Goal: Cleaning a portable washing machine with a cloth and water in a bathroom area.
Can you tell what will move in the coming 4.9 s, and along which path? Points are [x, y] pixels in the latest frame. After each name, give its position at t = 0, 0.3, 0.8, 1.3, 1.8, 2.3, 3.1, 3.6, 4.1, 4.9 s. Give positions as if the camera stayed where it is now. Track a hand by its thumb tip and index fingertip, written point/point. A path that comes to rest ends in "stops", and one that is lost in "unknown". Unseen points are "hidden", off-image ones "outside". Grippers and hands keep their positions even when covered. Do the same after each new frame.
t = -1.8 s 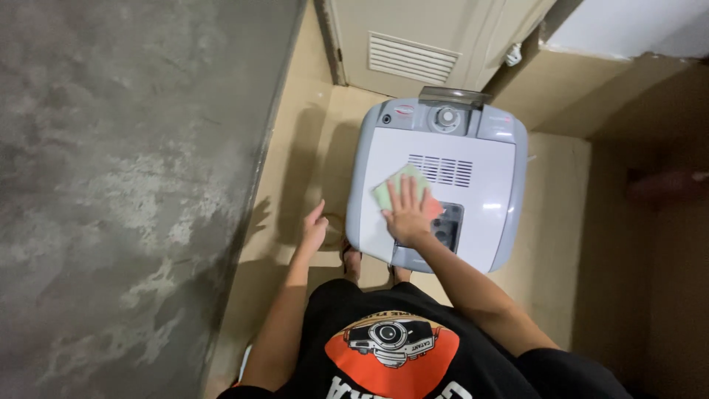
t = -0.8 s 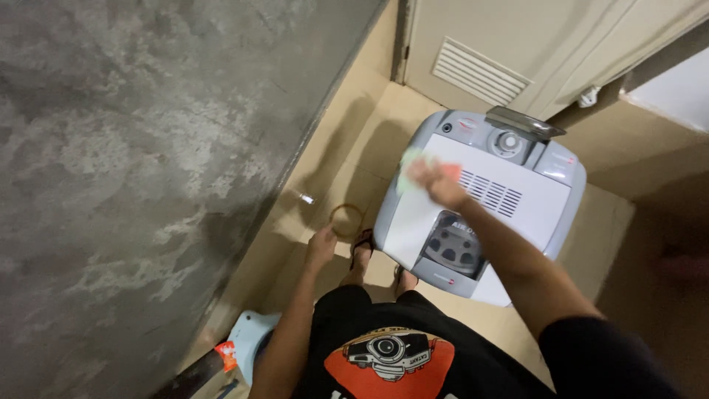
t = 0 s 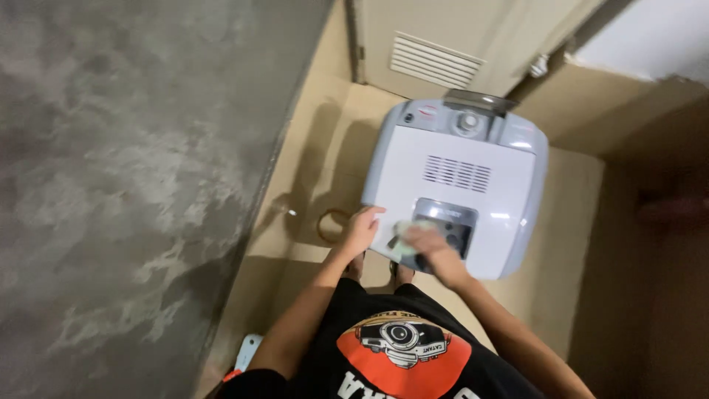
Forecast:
green and pink cleaning cloth: [412, 236] [471, 238] [461, 256] [448, 257] [436, 240] [441, 240] [429, 235] [428, 231] [445, 236] [440, 243]
left hand: [376, 220]/[383, 209] [407, 233]/[419, 228] [403, 232]/[414, 229] [402, 229]/[414, 226] [421, 242]/[423, 235] [419, 221]/[418, 219] [402, 214]/[399, 214] stops
right hand: [422, 251]/[404, 236] [459, 258]/[464, 231] [453, 270]/[451, 244] [421, 249]/[422, 236] [443, 236]/[442, 234] [438, 248]/[440, 239] [426, 229]/[435, 234] [428, 225]/[433, 224] [448, 243]/[454, 234] [437, 248]/[450, 241]

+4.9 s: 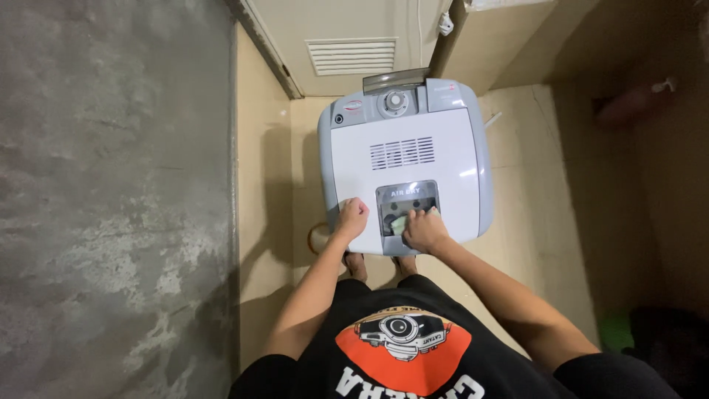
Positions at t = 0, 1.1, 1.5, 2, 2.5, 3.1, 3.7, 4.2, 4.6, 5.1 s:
green and pink cleaning cloth: [408, 224] [387, 221] [382, 181] [352, 241] [452, 181] [462, 208] [344, 167] [257, 165] [215, 212] [187, 222]
left hand: [366, 207]/[362, 210] [365, 208]/[363, 209] [362, 209]/[364, 210] [324, 220]/[328, 222] [342, 217]/[345, 218] [371, 204]/[372, 206] [342, 181]/[340, 172] [244, 195]/[247, 183] [263, 218]/[246, 196] [202, 229]/[195, 225]
right hand: [406, 230]/[417, 218] [387, 230]/[397, 226] [380, 195]/[388, 183] [361, 253]/[350, 243] [449, 189]/[450, 176] [460, 219]/[460, 209] [350, 168]/[345, 169] [266, 133]/[268, 129] [211, 236]/[189, 221] [194, 198]/[168, 200]

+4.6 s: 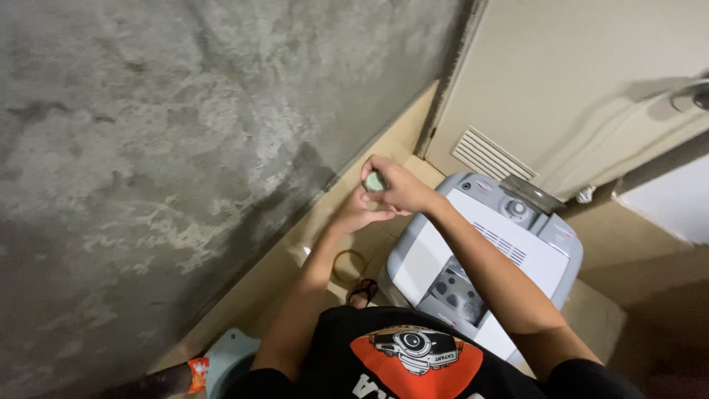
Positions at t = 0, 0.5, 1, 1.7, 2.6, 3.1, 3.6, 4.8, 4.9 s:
green and pink cleaning cloth: [376, 185] [352, 176] [358, 186] [365, 195] [353, 179] [362, 142] [354, 157] [345, 164] [345, 165]
left hand: [394, 214]/[392, 192] [349, 189]/[344, 183] [355, 172]/[351, 156] [365, 194]/[365, 171] [353, 196]/[345, 191] [352, 161]/[348, 127] [347, 151]/[340, 152] [348, 175]/[347, 175] [348, 175]/[348, 173]
right hand: [366, 197]/[365, 177] [379, 167]/[364, 156] [350, 197]/[349, 171] [355, 208]/[363, 212] [361, 184]/[353, 166] [376, 136]/[368, 156] [354, 129]/[363, 167] [332, 155]/[356, 159] [333, 157]/[357, 160]

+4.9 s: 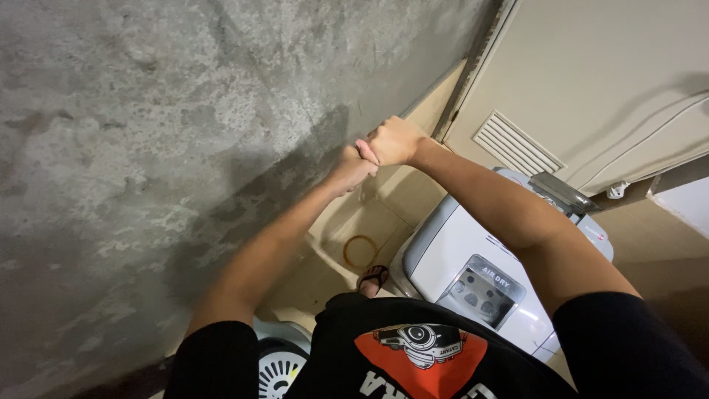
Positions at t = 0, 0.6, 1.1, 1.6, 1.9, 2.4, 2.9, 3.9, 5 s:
green and pink cleaning cloth: [370, 155] [369, 162] [378, 170] [428, 188] [466, 214] [490, 248] [509, 275] [544, 314] [524, 232]
left hand: [373, 167]/[373, 165] [373, 175]/[371, 176] [373, 181]/[357, 159] [411, 186]/[415, 181] [427, 202]/[424, 204] [462, 211]/[470, 232] [525, 262]/[540, 258] [490, 214]/[493, 215] [429, 213]/[431, 214]
right hand: [359, 147]/[382, 151] [358, 153]/[381, 156] [378, 177]/[386, 157] [467, 173]/[460, 183] [501, 198]/[492, 203] [480, 214]/[485, 217] [545, 290]/[579, 289] [521, 314]/[550, 309] [498, 224]/[520, 210]

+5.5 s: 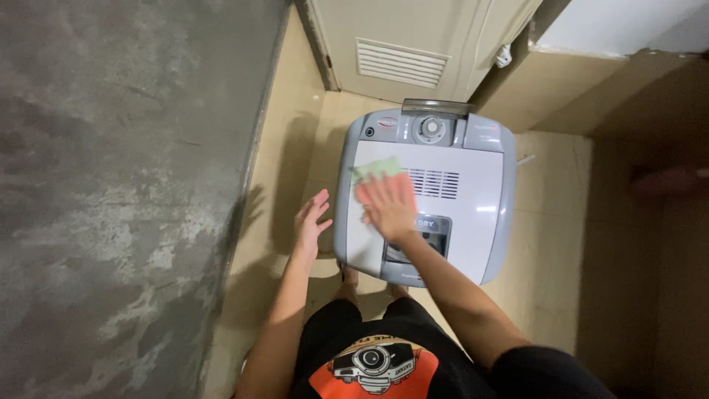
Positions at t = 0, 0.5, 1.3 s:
green and pink cleaning cloth: [383, 186] [493, 216] [367, 247]
right hand: [366, 210]/[364, 180] [472, 211]/[498, 195] [358, 275]/[342, 250]

